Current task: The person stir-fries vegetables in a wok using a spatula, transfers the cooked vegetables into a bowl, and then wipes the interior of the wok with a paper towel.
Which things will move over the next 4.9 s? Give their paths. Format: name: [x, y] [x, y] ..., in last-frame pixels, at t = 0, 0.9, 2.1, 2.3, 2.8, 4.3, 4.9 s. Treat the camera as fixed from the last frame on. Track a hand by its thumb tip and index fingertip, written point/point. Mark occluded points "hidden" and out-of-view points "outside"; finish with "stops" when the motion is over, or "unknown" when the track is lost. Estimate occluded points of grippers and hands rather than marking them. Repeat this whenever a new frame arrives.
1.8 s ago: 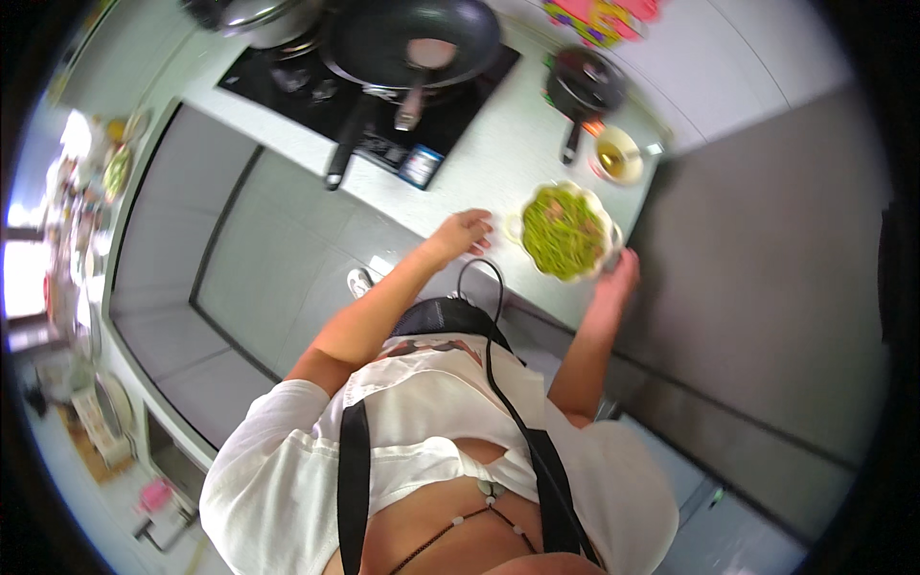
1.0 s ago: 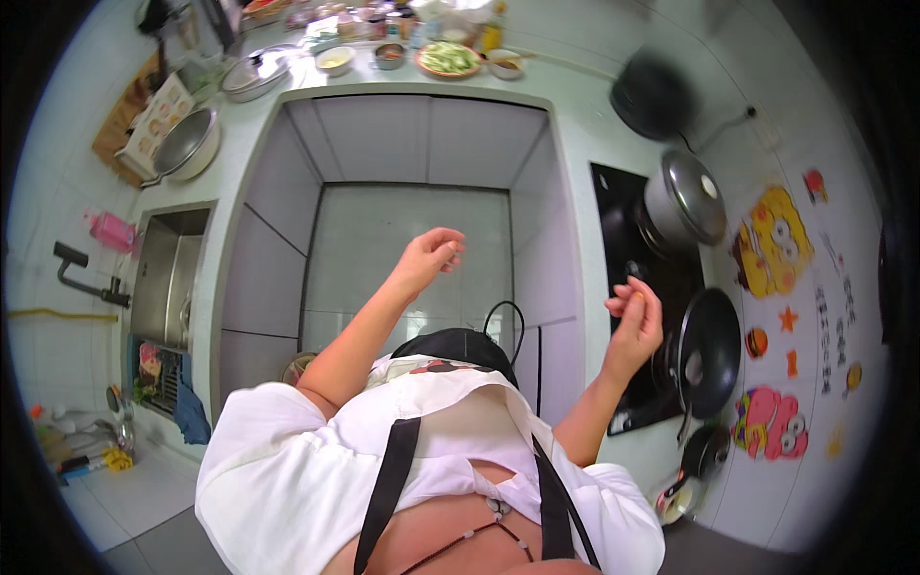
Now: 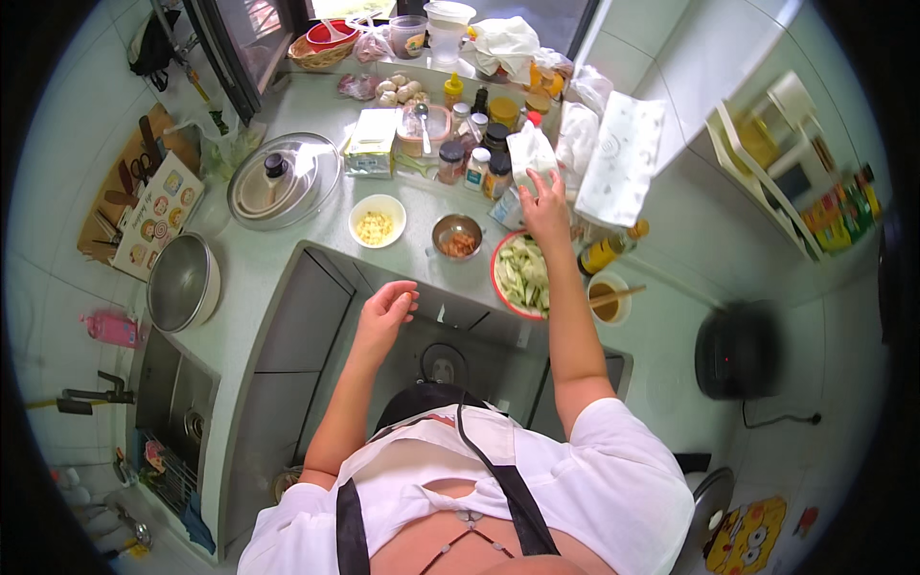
white paper towel: [530, 152] [522, 272] [574, 537] [581, 534] [586, 523] [598, 507] [597, 512]
left hand: [408, 295]/[416, 287] [478, 258]/[503, 263] [583, 517]/[585, 519] [589, 517]/[589, 516] [597, 507]/[595, 504] [600, 491]/[598, 495] [594, 497]/[595, 502]
right hand: [522, 189]/[531, 172] [531, 322]/[536, 294] outside/[564, 574] [583, 572]/[577, 574] [593, 560]/[594, 565] [590, 574]/outside outside

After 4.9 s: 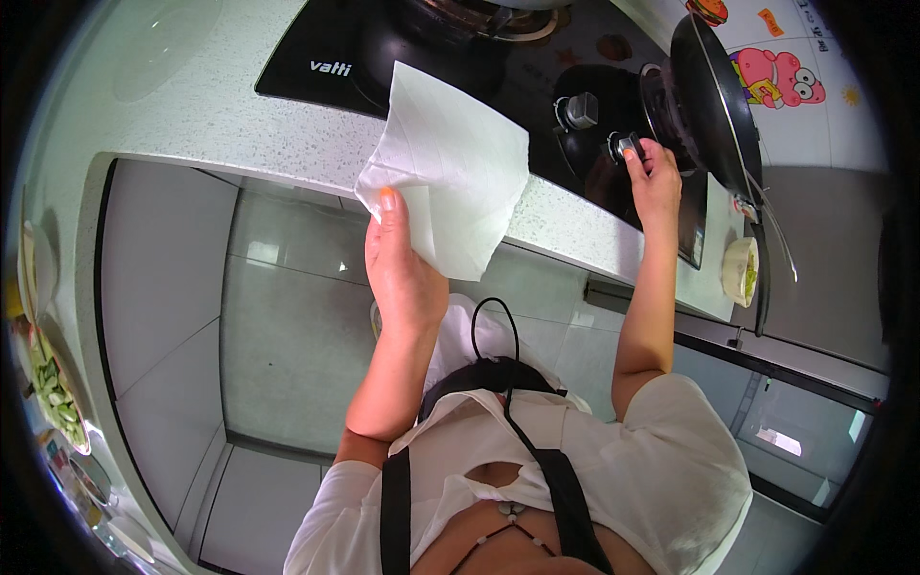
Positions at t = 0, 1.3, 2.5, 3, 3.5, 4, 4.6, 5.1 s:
white paper towel: [446, 170] [449, 151] [813, 254] [773, 241] [757, 209] [783, 247] [818, 154] [803, 129]
metal spatula: [762, 201] [762, 201] [762, 201] [762, 201] [762, 201] [753, 187] [806, 231] [816, 224]
stove control knob: [624, 148] [623, 149] [647, 156] stops
left hand: [385, 195]/[417, 171] [394, 185]/[422, 161] [805, 269]/[786, 241] [782, 241]/[768, 230] [773, 253]/[761, 237] [750, 206]/[754, 218] [800, 287]/[780, 289] [801, 308]/[779, 308]
right hand: [630, 152]/[640, 143] [633, 156]/[639, 138] [819, 285]/[816, 282] [779, 246]/[775, 242] [770, 218]/[748, 210] [786, 267]/[773, 256] [805, 179]/[818, 167] [797, 143]/[801, 139]

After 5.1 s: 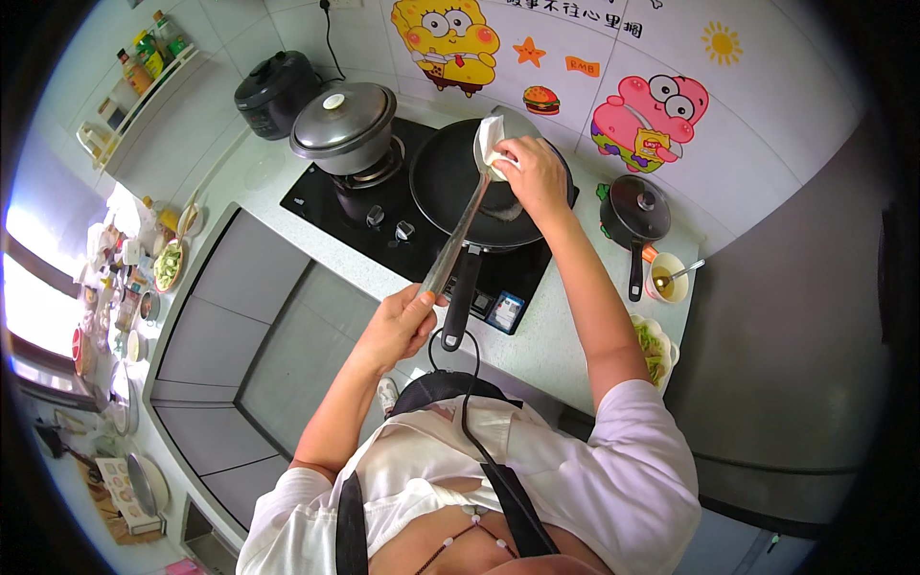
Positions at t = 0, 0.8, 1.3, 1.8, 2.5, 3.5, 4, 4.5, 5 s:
white paper towel: [493, 145] [564, 139] [551, 196] [561, 152] [570, 175] [520, 150] [541, 193] [520, 196] [539, 202]
metal spatula: [469, 213] [482, 222] [494, 229] [457, 211] [455, 216] [467, 225] [392, 209] [385, 180] [371, 154]
left hand: [432, 289]/[444, 306] [427, 301]/[445, 319] [418, 308]/[442, 327] [400, 291]/[430, 302] [403, 305]/[394, 272] [410, 310]/[403, 283] [363, 308]/[351, 290] [340, 263]/[335, 245] [321, 228]/[320, 211]
right hand: [499, 162]/[506, 155] [565, 136]/[564, 134] [558, 159]/[542, 154] [574, 157]/[567, 150] [567, 188]/[567, 177] [541, 160]/[531, 150] [551, 187]/[554, 183] [533, 192]/[530, 188] [550, 196]/[555, 196]

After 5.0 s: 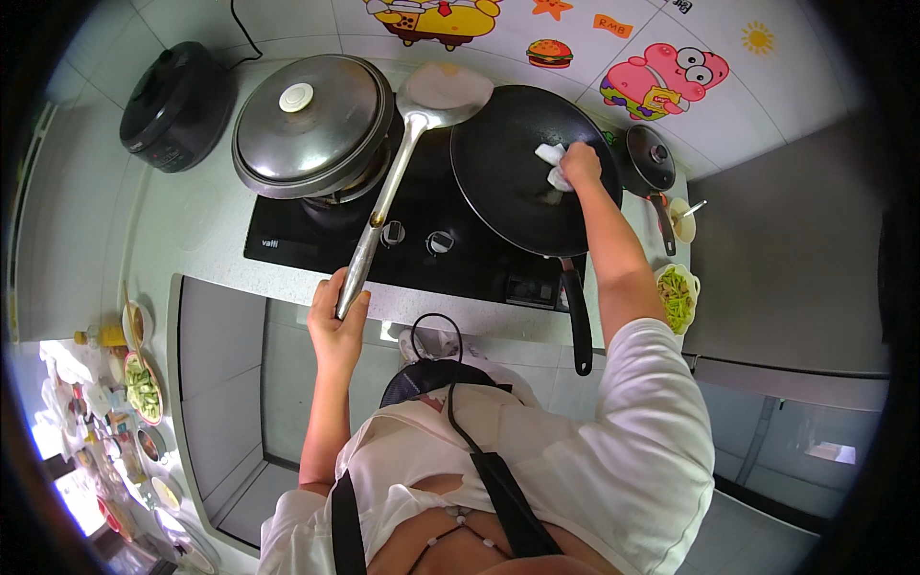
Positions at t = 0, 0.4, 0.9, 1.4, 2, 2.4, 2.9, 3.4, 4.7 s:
white paper towel: [553, 164] [495, 141] [545, 171] [520, 159] [500, 125] [558, 226] [556, 181] [502, 115] [552, 120]
metal spatula: [398, 170] [394, 165] [426, 153] [422, 167] [400, 176] [415, 179] [409, 181] [405, 180] [399, 187]
left hand: [365, 295]/[351, 272] [365, 293]/[350, 270] [389, 276]/[375, 251] [392, 285]/[377, 261] [379, 295]/[364, 274] [388, 295]/[376, 272] [386, 297]/[370, 277] [382, 296]/[367, 274] [378, 302]/[363, 281]
right hand: [568, 158]/[570, 156] [503, 128]/[501, 129] [546, 165]/[547, 164] [525, 162]/[521, 159] [505, 132]/[501, 128] [559, 214]/[556, 216] [556, 178]/[554, 180] [496, 131]/[494, 128] [557, 120]/[558, 114]

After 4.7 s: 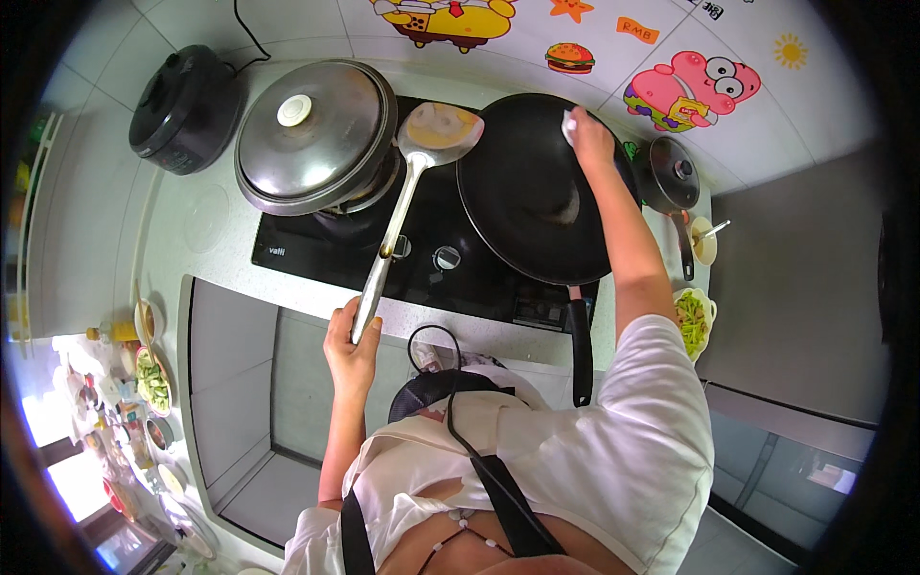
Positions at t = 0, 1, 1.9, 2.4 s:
white paper towel: [569, 128] [585, 233] [544, 233] [594, 337]
metal spatula: [401, 204] [417, 207] [414, 224] [400, 259]
left hand: [377, 322]/[363, 301] [382, 325]/[369, 301] [374, 336]/[364, 313] [368, 373]/[355, 350]
right hand: [574, 128]/[575, 122] [582, 217]/[578, 215] [550, 232]/[536, 217] [633, 330]/[607, 296]

